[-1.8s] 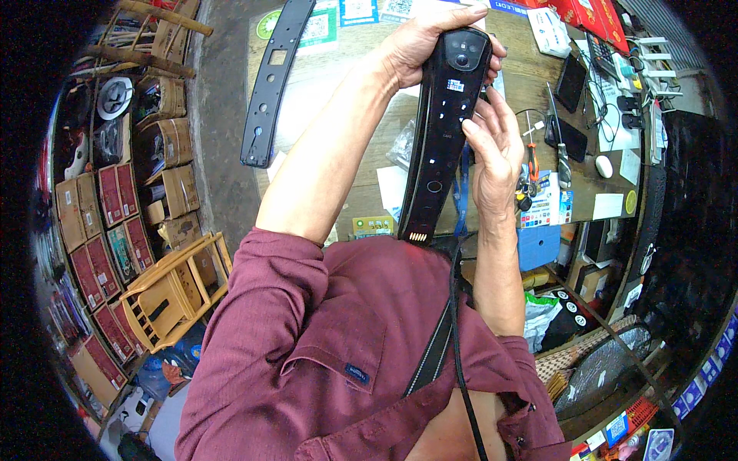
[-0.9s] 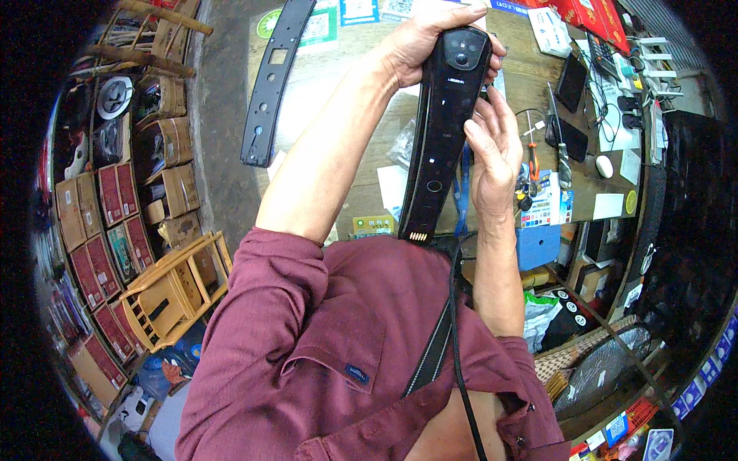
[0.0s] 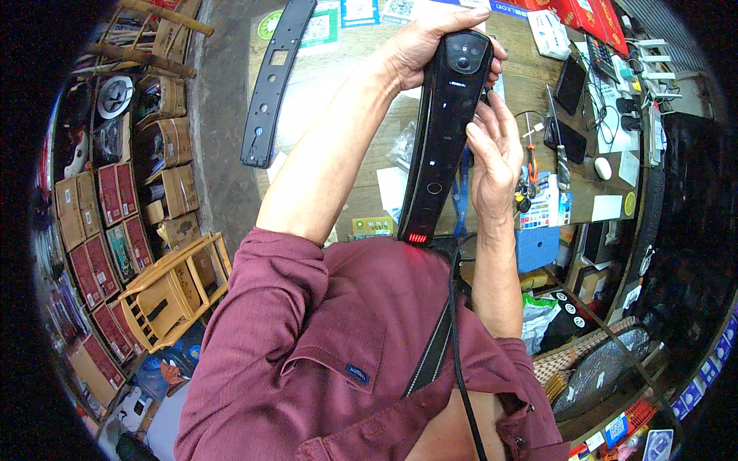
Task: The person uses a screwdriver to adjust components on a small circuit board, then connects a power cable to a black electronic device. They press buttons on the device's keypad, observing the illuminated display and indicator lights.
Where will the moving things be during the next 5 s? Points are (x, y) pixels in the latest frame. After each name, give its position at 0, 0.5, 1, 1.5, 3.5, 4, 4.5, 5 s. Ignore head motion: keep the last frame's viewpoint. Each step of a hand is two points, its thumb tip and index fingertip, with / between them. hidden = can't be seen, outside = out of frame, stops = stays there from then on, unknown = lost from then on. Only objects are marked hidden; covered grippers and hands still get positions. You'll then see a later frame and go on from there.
right hand: (472, 126)/(492, 95) (472, 125)/(492, 94) (471, 124)/(492, 93) (469, 120)/(492, 89) (463, 111)/(499, 78) (447, 111)/(505, 77) (455, 127)/(503, 89) (456, 125)/(502, 88)

